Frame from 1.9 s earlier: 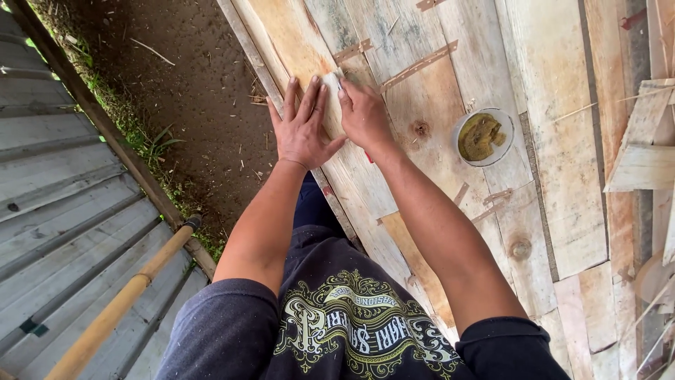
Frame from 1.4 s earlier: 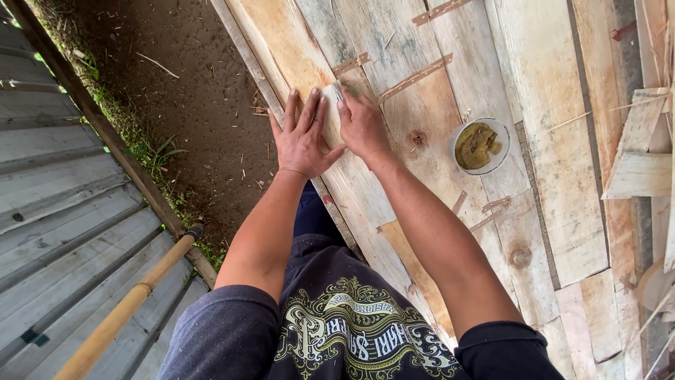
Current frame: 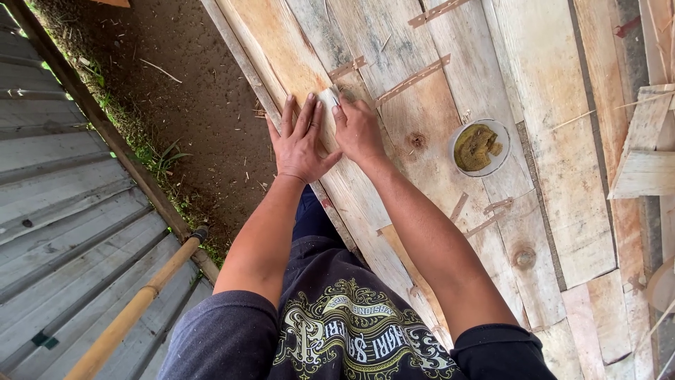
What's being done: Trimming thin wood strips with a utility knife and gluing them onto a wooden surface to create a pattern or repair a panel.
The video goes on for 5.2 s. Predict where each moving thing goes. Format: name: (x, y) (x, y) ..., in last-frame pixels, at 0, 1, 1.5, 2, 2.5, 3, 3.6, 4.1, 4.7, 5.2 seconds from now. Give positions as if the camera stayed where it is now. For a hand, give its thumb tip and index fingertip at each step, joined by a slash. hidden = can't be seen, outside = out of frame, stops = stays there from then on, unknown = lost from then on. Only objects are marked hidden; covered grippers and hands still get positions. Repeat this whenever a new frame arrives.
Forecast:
red utility knife: (339, 102) (338, 111) (340, 105) (337, 104) (339, 102) (340, 105) (344, 113) (345, 118) (352, 128) (356, 136)
left hand: (343, 153)/(324, 102) (340, 150)/(325, 100) (345, 147)/(324, 101) (343, 149)/(325, 99) (343, 150)/(325, 101) (345, 148)/(325, 100) (341, 134)/(323, 98) stops
right hand: (335, 110)/(340, 96) (334, 114)/(339, 101) (338, 110)/(340, 98) (333, 110)/(339, 98) (338, 107)/(339, 100) (340, 110)/(342, 101) (342, 116)/(343, 104) (345, 122)/(346, 107) (352, 133)/(347, 116) (355, 142)/(353, 125)

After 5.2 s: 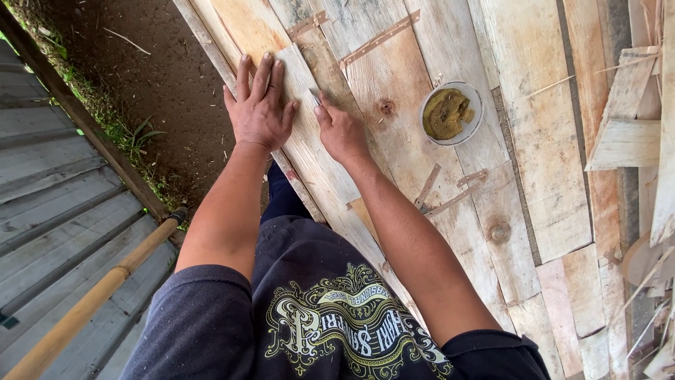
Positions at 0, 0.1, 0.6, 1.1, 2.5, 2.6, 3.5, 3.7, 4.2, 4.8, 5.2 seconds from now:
red utility knife: (319, 101) (319, 103) (322, 107) (327, 114) (331, 128) (330, 128) (335, 140) (319, 126) (319, 123) (317, 123) (307, 93)
left hand: (299, 100)/(279, 60) (298, 99)/(279, 59) (299, 99)/(279, 60) (299, 99)/(278, 59) (318, 103)/(301, 65) (316, 104)/(301, 66) (302, 100)/(297, 67) (299, 101)/(288, 65) stops
right hand: (316, 107)/(315, 89) (317, 108)/(315, 91) (321, 113)/(322, 94) (324, 119)/(325, 101) (329, 133)/(330, 115) (329, 136)/(332, 114) (325, 121)/(326, 100) (305, 101)/(304, 79) (311, 99)/(307, 82) (306, 100)/(304, 77) (303, 97)/(306, 77)

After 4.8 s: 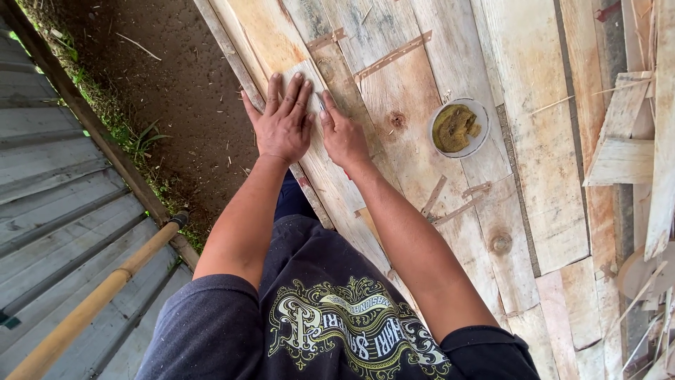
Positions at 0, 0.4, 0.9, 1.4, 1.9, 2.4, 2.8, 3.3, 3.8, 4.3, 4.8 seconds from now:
red utility knife: (333, 135) (324, 106) (338, 137) (332, 120) (336, 127) (340, 136) (344, 144) (347, 152) (352, 161) (357, 169) (362, 182)
right hand: (325, 113)/(322, 91) (321, 110)/(324, 91) (326, 116)/(326, 96) (332, 124)/(333, 105) (335, 132)/(335, 112) (339, 141)/(339, 121) (342, 148)/(342, 128) (347, 158)/(347, 137) (351, 168)/(350, 147) (355, 176)/(356, 155) (361, 189)/(360, 167)

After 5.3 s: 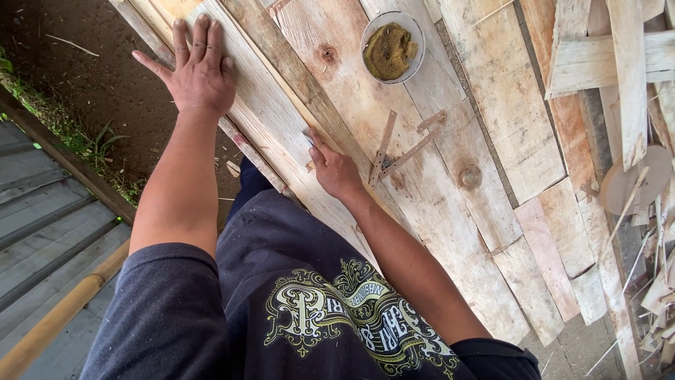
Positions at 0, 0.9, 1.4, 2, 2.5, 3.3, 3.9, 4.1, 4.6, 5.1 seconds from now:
red utility knife: (312, 141) (324, 160) (328, 166) (324, 145) (333, 142) (401, 158) (451, 194) (477, 210) (511, 219) (511, 218)
narrow pale veneer strip: hidden (271, 80) (271, 80) (270, 68) (294, 103) (399, 124) (453, 148) (494, 163) (505, 170) (510, 167)
wide pale veneer piece: (251, 91) (253, 91) (254, 87) (251, 96) (242, 104) (236, 92) stops
left hand: (232, 52)/(218, 19) (230, 52)/(217, 19) (230, 51)/(215, 17) (222, 65)/(225, 41) (259, 66)/(262, 56) (358, 107)/(357, 111) (415, 115)/(424, 121) (452, 123)/(462, 129) (470, 126)/(480, 133) (475, 132)/(492, 135)
right hand: (312, 151)/(311, 128) (324, 167)/(322, 145) (330, 175)/(326, 152) (315, 148)/(326, 143) (323, 143)/(328, 143) (415, 136)/(413, 150) (463, 175)/(465, 189) (488, 192)/(490, 205) (506, 207)/(511, 208) (507, 210)/(517, 212)

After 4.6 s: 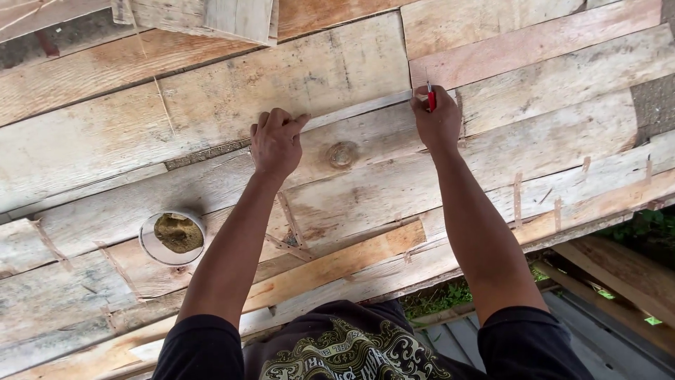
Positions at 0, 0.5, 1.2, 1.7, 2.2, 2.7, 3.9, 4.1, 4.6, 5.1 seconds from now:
narrow pale veneer strip: (356, 110) (351, 111) (343, 112) (340, 113) (344, 112) (340, 116) (315, 144) stops
left hand: (295, 131)/(307, 121) (300, 135)/(308, 120) (319, 143)/(314, 117) (323, 146)/(315, 117) (322, 146)/(315, 117) (307, 130)/(313, 119) (291, 179)/(277, 155) (291, 179)/(280, 156) (288, 175)/(280, 155) (288, 174)/(281, 156)
right hand: (414, 102)/(419, 93) (419, 99)/(429, 85) (409, 101)/(427, 95) (410, 100)/(428, 94) (416, 97)/(429, 93) (413, 97)/(427, 94) (396, 101)/(424, 89) stops

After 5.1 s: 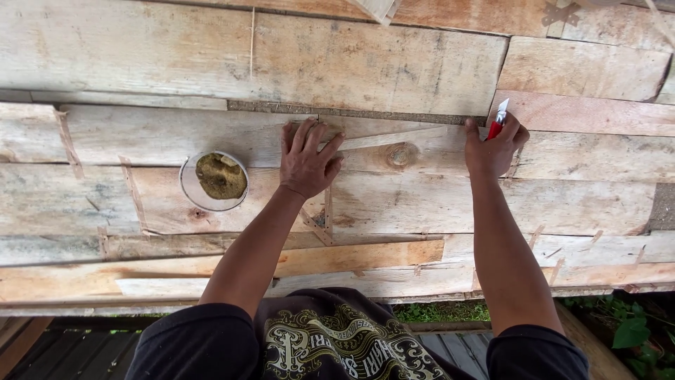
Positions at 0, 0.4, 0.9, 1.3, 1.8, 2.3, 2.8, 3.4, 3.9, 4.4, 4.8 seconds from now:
red utility knife: (497, 126) (478, 121) (478, 122) (478, 123) (488, 130) (447, 141) (455, 152) (457, 151) (468, 148) (457, 149) (455, 148)
narrow pale veneer strip: (388, 137) (386, 138) (385, 138) (385, 139) (384, 138) (380, 138) (383, 134) (379, 131) (390, 105) (402, 119) (401, 119)
left hand: (342, 155)/(344, 135) (340, 156)/(342, 136) (340, 155)/(343, 135) (338, 151)/(342, 135) (331, 149)/(337, 138) (329, 150)/(335, 139) (333, 142)/(329, 126) (318, 134)/(322, 122) (330, 125)/(331, 117) (348, 120)/(350, 115) (347, 121)/(347, 109)
right hand: (467, 121)/(504, 117) (463, 116)/(486, 100) (460, 117)/(484, 99) (460, 118)/(484, 101) (477, 122)/(486, 110) (432, 140)/(447, 135) (445, 133)/(448, 135) (449, 131)/(452, 132) (460, 129)/(463, 128) (453, 140)/(466, 127) (449, 139)/(465, 129)

